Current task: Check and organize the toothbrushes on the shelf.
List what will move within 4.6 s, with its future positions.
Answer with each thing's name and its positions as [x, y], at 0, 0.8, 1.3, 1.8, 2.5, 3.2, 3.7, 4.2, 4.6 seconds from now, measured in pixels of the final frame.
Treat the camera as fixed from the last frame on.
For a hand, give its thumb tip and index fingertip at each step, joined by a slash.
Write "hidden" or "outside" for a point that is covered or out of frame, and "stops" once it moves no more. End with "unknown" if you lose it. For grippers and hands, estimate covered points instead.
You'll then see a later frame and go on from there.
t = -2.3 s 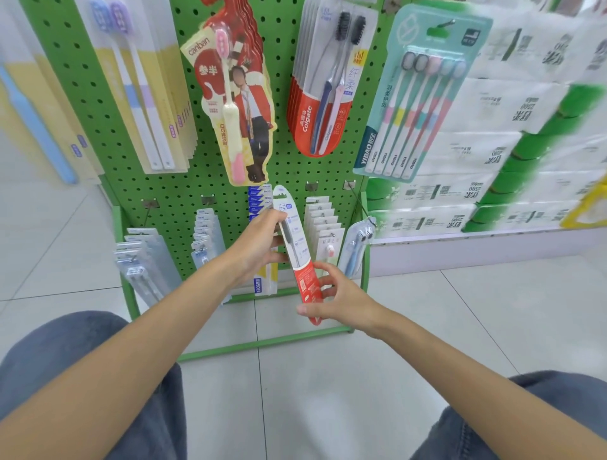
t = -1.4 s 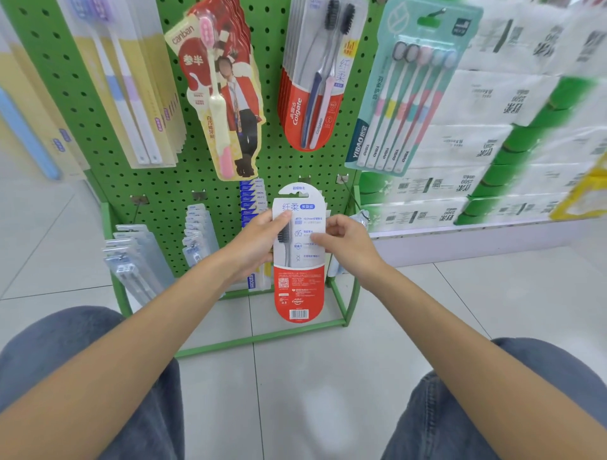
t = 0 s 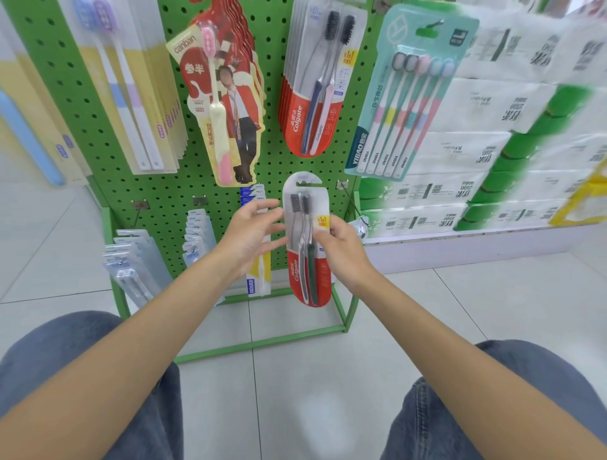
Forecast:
Colgate twin pack, white and green toothbrushes: [308, 241] [296, 138] [301, 85] [318, 91] [319, 93] [316, 95] [323, 82] [328, 74] [328, 74]
Colgate twin pack, navy and pink toothbrushes: [327, 78] [327, 78] [327, 78] hidden hidden [289, 75] [277, 122] [266, 191] [255, 219]
left hand: [283, 209]/[283, 203] [278, 66]/[284, 65] outside [320, 3]/[325, 1] outside outside [266, 7]/[271, 10] [256, 97]/[253, 97] [249, 154]/[255, 156]
right hand: [318, 234]/[304, 232] [358, 116]/[352, 93] outside outside [360, 1]/outside outside outside [258, 92]/[267, 93] [275, 147]/[260, 157]

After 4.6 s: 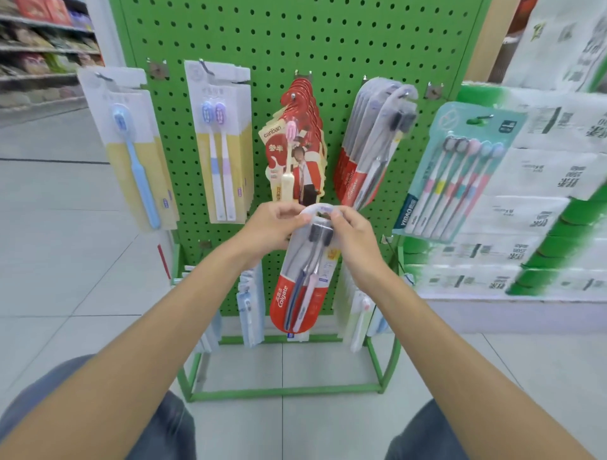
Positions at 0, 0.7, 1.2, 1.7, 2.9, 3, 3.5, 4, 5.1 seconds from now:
Colgate twin pack, navy and pink toothbrushes: [305, 269] [300, 272] [316, 274] [319, 267] [322, 289] [321, 295] [324, 284] [329, 279] [339, 206]
left hand: [311, 215]/[315, 217] [282, 216]/[288, 216] [299, 223]/[299, 195] [334, 242]/[304, 197] [317, 247]/[329, 239] [319, 250]/[333, 246] [313, 245]/[322, 238] [330, 250]/[323, 242] [332, 150]/[337, 145]
right hand: [333, 211]/[319, 218] [302, 315]/[299, 303] [323, 342]/[315, 323] [326, 324]/[319, 273] [337, 265]/[339, 264] [346, 251]/[350, 258] [347, 256]/[357, 246] [327, 269]/[326, 244] [405, 160]/[395, 137]

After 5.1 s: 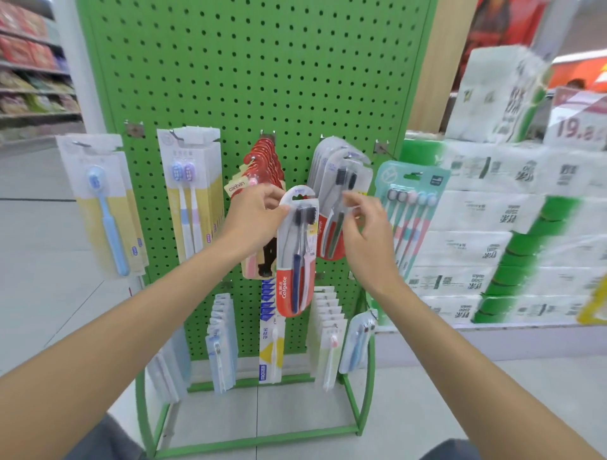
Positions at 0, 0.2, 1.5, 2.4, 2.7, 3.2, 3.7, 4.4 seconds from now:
Colgate twin pack, white and green toothbrushes: [341, 204] [341, 204] [342, 218] [332, 213] [335, 211] [335, 212] [339, 211] [340, 206]
Colgate twin pack, navy and pink toothbrushes: [297, 252] [293, 218] [304, 194] [312, 192] hidden hidden hidden hidden
left hand: [289, 204]/[293, 199] [285, 162]/[292, 162] [302, 149]/[306, 147] [311, 161]/[314, 156] [328, 160]/[331, 157] [330, 151]/[331, 159] [328, 157]/[328, 157] [299, 159]/[296, 164]
right hand: [351, 212]/[342, 192] [370, 145]/[356, 125] [363, 145]/[348, 155] [360, 149]/[350, 151] [361, 149]/[350, 149] [354, 152]/[349, 153] [351, 156]/[346, 152] [363, 158]/[348, 140]

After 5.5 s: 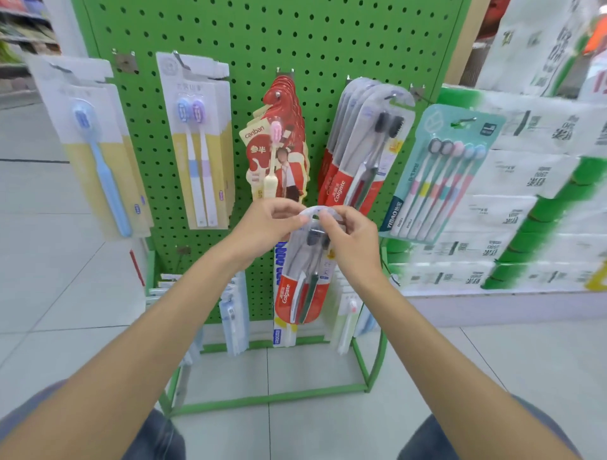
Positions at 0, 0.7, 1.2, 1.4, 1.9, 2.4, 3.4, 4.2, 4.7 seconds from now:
Colgate twin pack, white and green toothbrushes: [308, 267] [301, 300] [306, 282] [307, 280] [323, 281] [315, 282] [319, 300] [320, 294] [331, 287]
left hand: [311, 214]/[314, 214] [301, 242]/[307, 240] [289, 225]/[294, 219] [288, 224]/[293, 217] [332, 244]/[317, 215] [304, 267]/[312, 220] [308, 252]/[323, 248] [307, 248]/[309, 245] [310, 246]/[311, 241]
right hand: [323, 211]/[317, 215] [326, 251]/[302, 262] [305, 323]/[298, 327] [302, 357]/[298, 345] [333, 342]/[324, 337] [307, 348]/[323, 297] [333, 268]/[335, 274] [313, 279]/[329, 251] [342, 268]/[328, 261]

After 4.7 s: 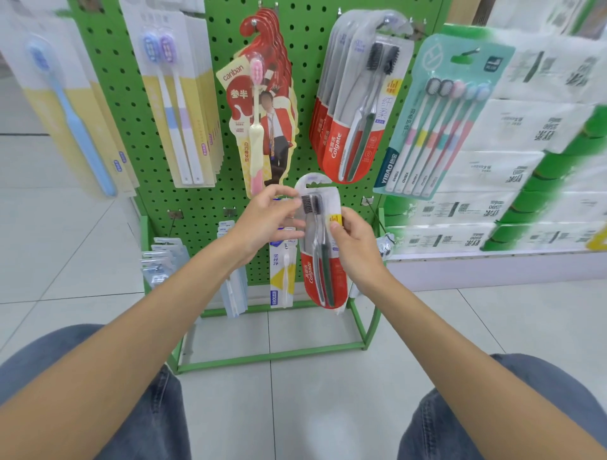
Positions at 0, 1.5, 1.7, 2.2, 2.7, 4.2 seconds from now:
Colgate twin pack, white and green toothbrushes: [322, 243] [316, 68] [312, 59] [318, 76] [325, 68] hidden
left hand: [299, 201]/[301, 196] outside outside outside outside outside/[350, 1]
right hand: [333, 223]/[318, 217] [377, 14]/[365, 26] [376, 17]/[369, 31] [376, 21]/[368, 30] [384, 21]/[373, 28] [379, 4]/[369, 6]

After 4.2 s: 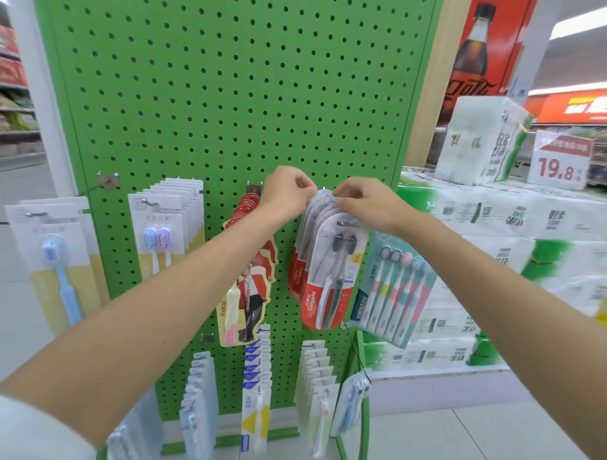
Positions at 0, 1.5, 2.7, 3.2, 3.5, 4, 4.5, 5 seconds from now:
Colgate twin pack, navy and pale toothbrushes: hidden [288, 280] [262, 400] [268, 408] [267, 415] [283, 427] [273, 412] [284, 438]
left hand: [315, 191]/[317, 195] [285, 217]/[277, 223] [258, 340]/[260, 331] [240, 348]/[244, 338] [238, 352]/[242, 344] [277, 381]/[265, 345] [257, 375]/[263, 351] [273, 390]/[285, 371]
right hand: [339, 200]/[332, 198] [331, 213]/[323, 202] [281, 340]/[261, 352] [276, 414]/[270, 433] outside outside/[283, 415] outside/[288, 452] [296, 430]/[295, 425]

